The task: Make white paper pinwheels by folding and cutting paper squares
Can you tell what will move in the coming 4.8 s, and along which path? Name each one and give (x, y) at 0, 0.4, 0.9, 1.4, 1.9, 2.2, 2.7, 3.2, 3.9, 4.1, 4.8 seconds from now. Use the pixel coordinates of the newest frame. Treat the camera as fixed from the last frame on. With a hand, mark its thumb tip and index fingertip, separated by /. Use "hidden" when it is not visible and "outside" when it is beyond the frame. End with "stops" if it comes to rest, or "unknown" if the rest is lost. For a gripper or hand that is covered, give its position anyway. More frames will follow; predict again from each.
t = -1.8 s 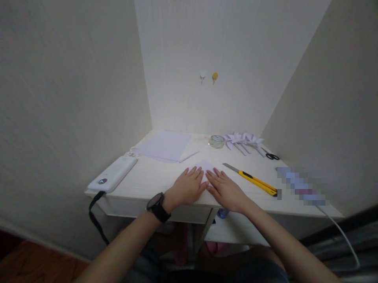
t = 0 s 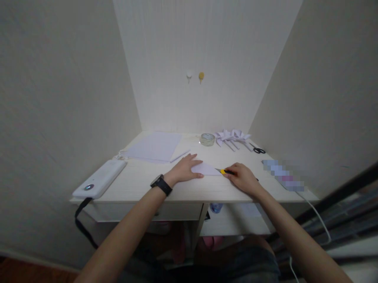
left hand: (203, 177)/(202, 162) (208, 180)/(208, 158) (208, 179)/(208, 165) (206, 174)/(202, 164) stops
right hand: (226, 174)/(224, 171) (225, 175)/(223, 172) (224, 178)/(221, 175) (226, 180)/(222, 175) (225, 179)/(220, 176) (222, 179)/(218, 176) (222, 178)/(217, 175) (221, 177)/(216, 175) (227, 178)/(220, 176) (230, 177)/(225, 175) (230, 173)/(227, 170)

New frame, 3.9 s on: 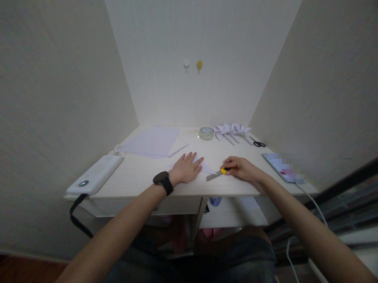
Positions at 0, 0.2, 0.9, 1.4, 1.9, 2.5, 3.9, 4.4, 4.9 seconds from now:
folded white paper triangle: (206, 168) (205, 167) (204, 165) (186, 147) (189, 155) (198, 166) hidden (204, 166) (203, 166)
left hand: (202, 167)/(203, 158) (204, 168)/(202, 157) (194, 168)/(193, 172) (181, 142)/(182, 145) (184, 149)/(185, 153) (194, 174)/(198, 162) unknown
right hand: (225, 172)/(219, 170) (229, 171)/(224, 169) (229, 167)/(225, 164) (231, 163)/(228, 160) (218, 164)/(216, 160) (216, 165)/(215, 164) (221, 171)/(216, 167) (219, 172)/(213, 165) (216, 176)/(210, 172)

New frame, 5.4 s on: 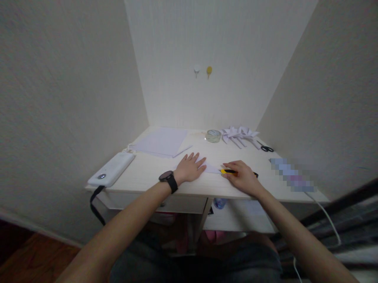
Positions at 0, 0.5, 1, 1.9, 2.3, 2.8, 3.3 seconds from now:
yellow utility knife: (232, 171) (231, 170) (231, 171) (239, 172) (243, 165) (233, 148) (247, 147)
right hand: (224, 174)/(222, 166) (225, 173)/(220, 170) (224, 173)/(220, 170) (233, 176)/(229, 174) (240, 168)/(233, 165) (238, 157)/(238, 165) (225, 151)/(223, 149)

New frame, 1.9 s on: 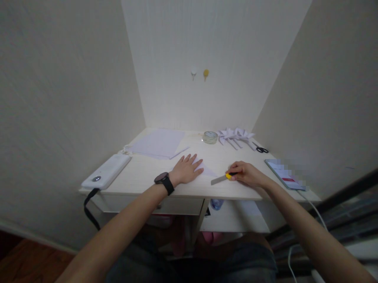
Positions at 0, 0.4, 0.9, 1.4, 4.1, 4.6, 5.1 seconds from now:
yellow utility knife: (235, 174) (239, 166) (229, 150) (243, 149) (232, 156) (230, 157) (248, 155)
left hand: (203, 170)/(202, 160) (209, 155)/(209, 159) (213, 163)/(210, 167) (220, 160)/(217, 162) unknown
right hand: (229, 178)/(225, 176) (236, 170)/(230, 166) (234, 159)/(234, 166) (222, 153)/(219, 151) (223, 158)/(222, 161) (222, 159)/(221, 164) (235, 157)/(233, 156)

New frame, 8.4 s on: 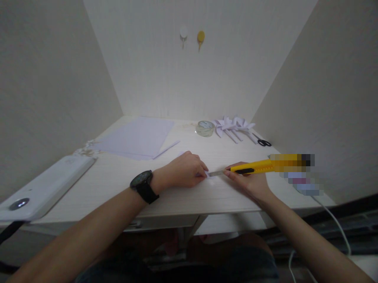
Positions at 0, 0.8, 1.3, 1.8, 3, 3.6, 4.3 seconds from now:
folded white paper triangle: hidden hidden (201, 173) (193, 173) stops
yellow utility knife: (263, 167) (263, 167) (264, 169) (264, 169) (265, 170) (265, 169) (270, 173)

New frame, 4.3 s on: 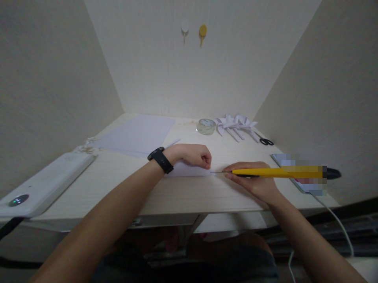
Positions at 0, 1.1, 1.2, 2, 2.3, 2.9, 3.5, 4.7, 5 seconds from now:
folded white paper triangle: (191, 171) (189, 157) (195, 154) (200, 158) stops
yellow utility knife: (273, 172) (275, 163) (274, 163) (250, 162) (249, 162) (285, 181) (282, 181) stops
left hand: (206, 168)/(207, 170) (206, 141)/(206, 141) (200, 136)/(200, 135) (205, 161)/(205, 155) (207, 165)/(206, 157) (203, 163)/(200, 158) stops
right hand: (225, 174)/(225, 174) (246, 156)/(251, 155) (245, 157)/(250, 156) (227, 166)/(231, 162) (227, 167)/(230, 164) (237, 174)/(236, 173) (235, 175)/(233, 175) stops

